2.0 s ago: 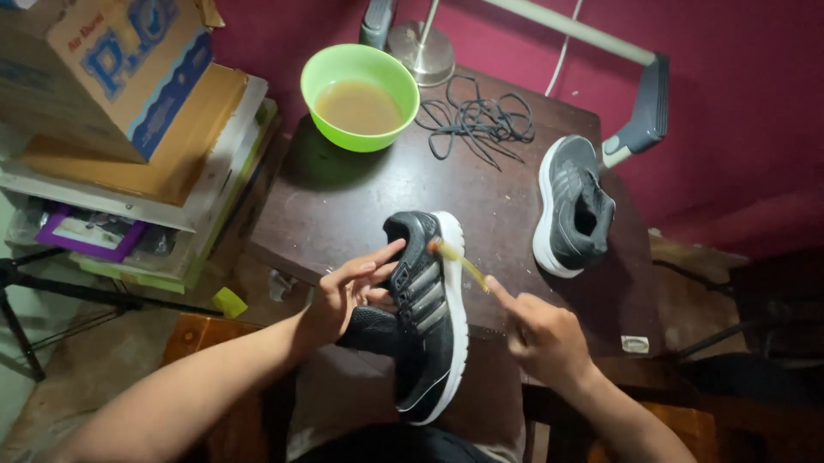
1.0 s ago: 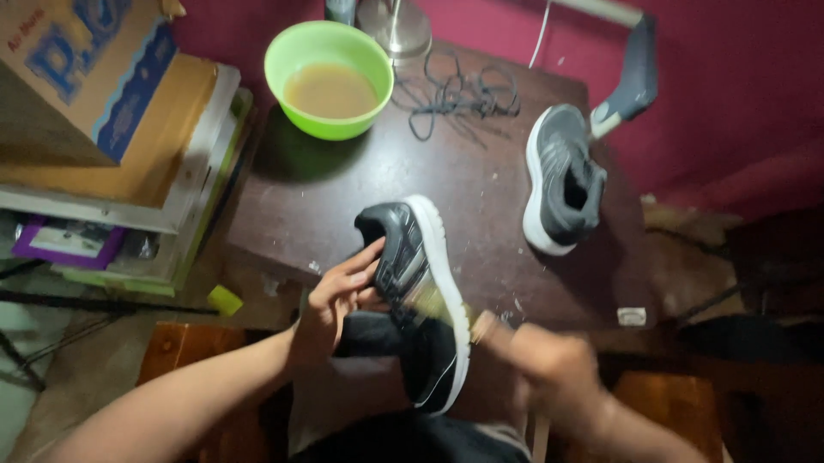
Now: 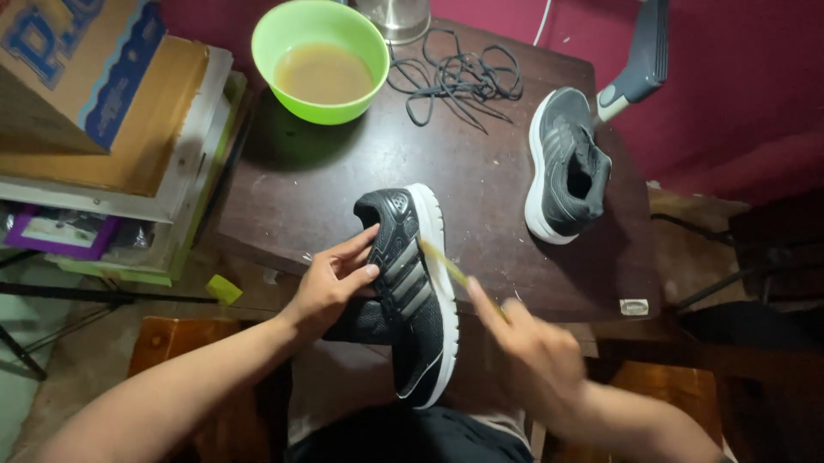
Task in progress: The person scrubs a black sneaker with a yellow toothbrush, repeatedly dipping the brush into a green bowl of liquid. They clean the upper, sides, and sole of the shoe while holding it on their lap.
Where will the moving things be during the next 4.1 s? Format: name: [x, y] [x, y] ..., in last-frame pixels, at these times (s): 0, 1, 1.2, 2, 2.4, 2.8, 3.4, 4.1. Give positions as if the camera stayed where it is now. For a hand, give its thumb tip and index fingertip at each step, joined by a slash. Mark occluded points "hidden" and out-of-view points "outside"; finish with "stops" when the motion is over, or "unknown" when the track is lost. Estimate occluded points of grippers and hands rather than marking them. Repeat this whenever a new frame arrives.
black sneaker with white sole: [412, 295] [412, 297] [413, 297] [415, 300] [412, 301] [349, 277] [337, 258] [350, 275]
yellow toothbrush: [456, 273] [417, 290] [420, 256] [440, 223] [458, 215] [391, 78] [360, 57] [364, 56]
left hand: [377, 269]/[381, 225] [377, 269]/[382, 225] [378, 271]/[379, 220] [383, 271]/[387, 224] [390, 284]/[404, 246] [327, 302]/[357, 244] [352, 270]/[373, 228] [379, 283]/[332, 223]
right hand: [512, 318]/[473, 284] [477, 327]/[438, 295] [477, 294]/[438, 278] [490, 270]/[457, 243] [512, 260]/[475, 220] [438, 117]/[403, 79] [391, 73]/[370, 57] [405, 103]/[375, 60]

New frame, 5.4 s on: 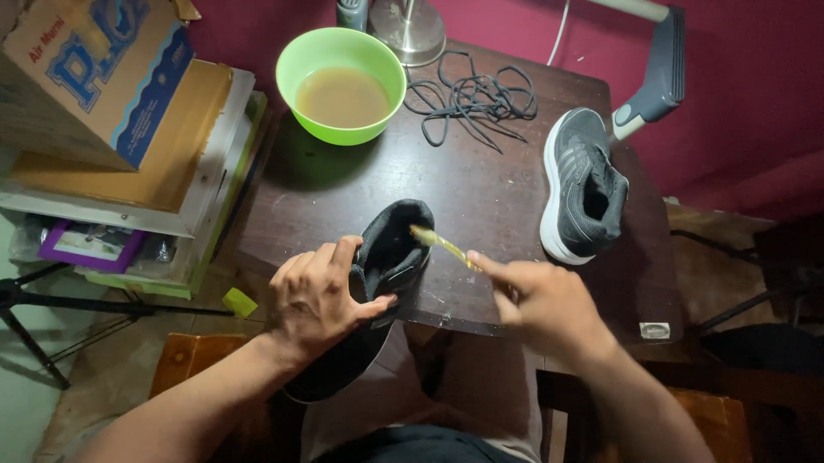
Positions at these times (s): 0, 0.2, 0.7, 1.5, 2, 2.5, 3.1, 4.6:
black sneaker with white sole: [371, 293] [371, 294] [371, 292] [372, 291] [372, 293] [373, 292] [383, 281] [381, 280]
yellow toothbrush: [452, 250] [434, 272] [457, 232] [408, 270] [438, 229] [447, 228] [467, 263] hidden
left hand: [394, 300]/[354, 245] [394, 302]/[354, 247] [395, 298]/[368, 242] [399, 296]/[355, 259] [398, 297]/[355, 262] [393, 296]/[355, 260] [390, 292]/[360, 248] [398, 301]/[367, 242]
right hand: [502, 294]/[470, 262] [497, 322]/[453, 293] [535, 267]/[491, 243] [456, 320]/[424, 280] [490, 276]/[455, 238] [498, 288]/[466, 245] [529, 321]/[485, 279] [443, 221]/[457, 219]

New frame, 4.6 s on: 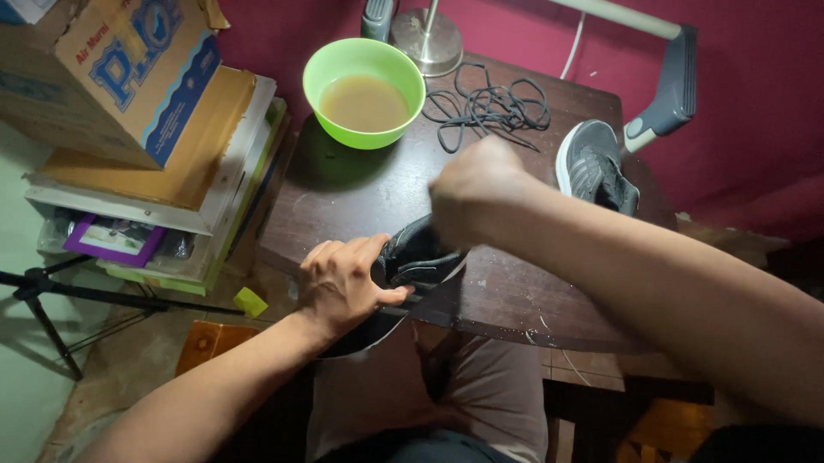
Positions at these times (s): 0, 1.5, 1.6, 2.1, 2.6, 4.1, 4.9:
yellow toothbrush: hidden [456, 224] [459, 233] [446, 235] [429, 238] [433, 237] [455, 216]
right hand: [461, 221]/[474, 220] [494, 243]/[495, 246] [504, 230]/[504, 241] [449, 217]/[461, 225] [434, 245]/[425, 241] [474, 227]/[487, 243] [494, 215]/[492, 231]

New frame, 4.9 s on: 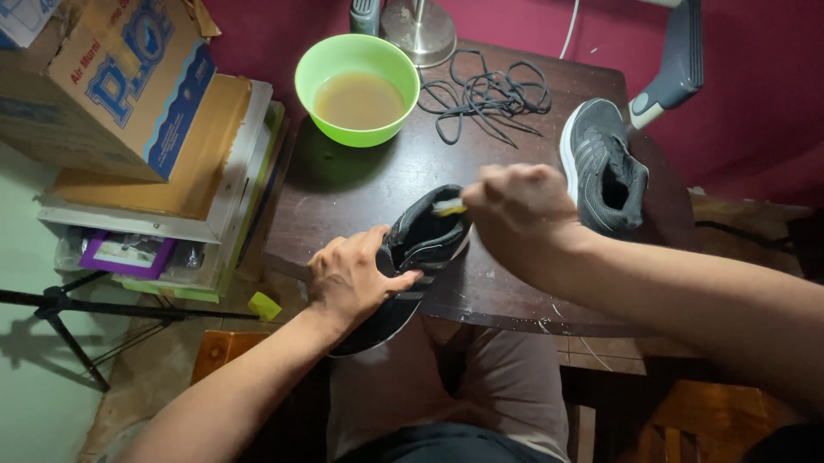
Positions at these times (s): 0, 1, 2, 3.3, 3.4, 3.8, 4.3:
yellow toothbrush: [456, 208] [474, 204] [486, 178] [483, 212] [498, 206] [500, 204] [516, 246]
left hand: [412, 281]/[384, 234] [414, 275]/[382, 228] [413, 274]/[382, 230] [411, 273]/[382, 228] [411, 275]/[382, 228] [408, 275]/[381, 228] [404, 278]/[388, 190]
right hand: [496, 204]/[494, 221] [524, 200]/[527, 215] [535, 175]/[536, 191] [508, 261]/[500, 233] [520, 252]/[512, 221] [525, 246]/[513, 215] [537, 289]/[527, 264]

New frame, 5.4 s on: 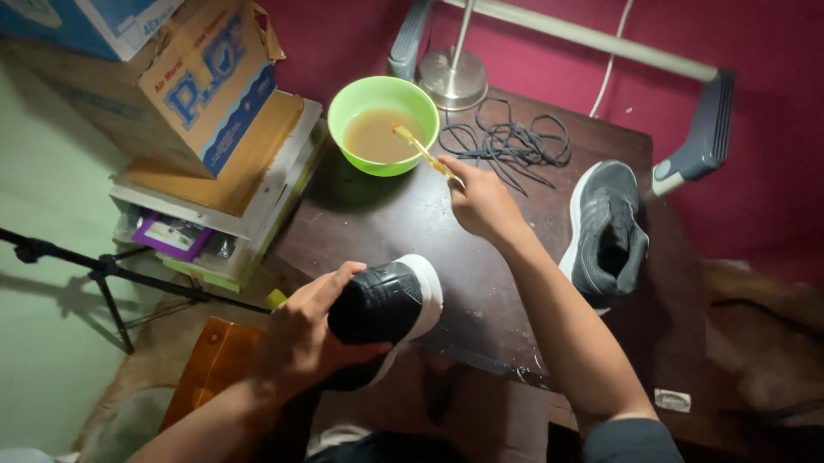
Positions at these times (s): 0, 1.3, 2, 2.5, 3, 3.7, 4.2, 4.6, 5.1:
black sneaker with white sole: [376, 315] [379, 308] [388, 306] [396, 310] [395, 309] [383, 332] stops
yellow toothbrush: [427, 156] [420, 117] [436, 176] [452, 320] [473, 309] [439, 279] [410, 335] [420, 340] [409, 380]
left hand: [391, 343]/[364, 271] [387, 323]/[366, 321] [403, 335]/[384, 323] [407, 344]/[386, 337] [410, 336]/[392, 328] [382, 293]/[374, 312] [375, 278]/[377, 283] [379, 275]/[370, 295] [377, 278]/[364, 308]
right hand: [456, 185]/[439, 159] [441, 160]/[433, 128] [473, 222]/[454, 189] [502, 383]/[478, 335] [497, 373]/[492, 325] [474, 323]/[460, 294] [463, 361]/[438, 362] [491, 364]/[456, 345] [485, 393]/[432, 371]

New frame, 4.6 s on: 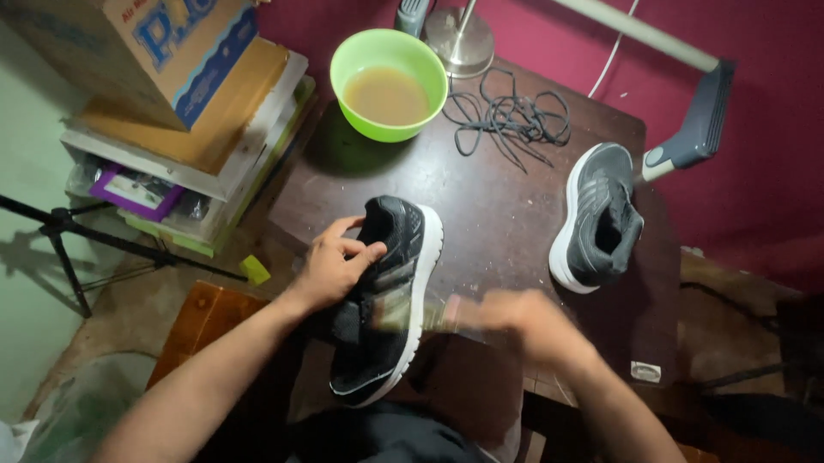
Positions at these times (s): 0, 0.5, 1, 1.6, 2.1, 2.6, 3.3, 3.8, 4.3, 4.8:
black sneaker with white sole: [386, 301] [387, 300] [388, 305] [390, 303] [391, 310] [412, 317] [430, 283] [436, 286] [439, 278] [427, 279]
yellow toothbrush: [422, 314] [407, 352] [399, 368] [428, 272] [435, 269] [486, 259] [590, 319] [529, 319] [538, 308] [512, 224]
left hand: [380, 246]/[370, 266] [381, 249]/[364, 279] [385, 251]/[368, 230] [377, 251]/[370, 242] [371, 267]/[378, 280] [403, 298]/[402, 293] [418, 246]/[410, 252] [439, 334]/[423, 292] [468, 261]/[437, 269] [445, 267]/[433, 264]
right hand: [493, 339]/[460, 320] [482, 367]/[432, 344] [468, 373]/[423, 363] [486, 305]/[458, 280] [485, 311]/[460, 282] [507, 315]/[502, 275] [584, 365]/[592, 336] [529, 365]/[535, 335] [468, 344]/[541, 319] [498, 278]/[532, 236]

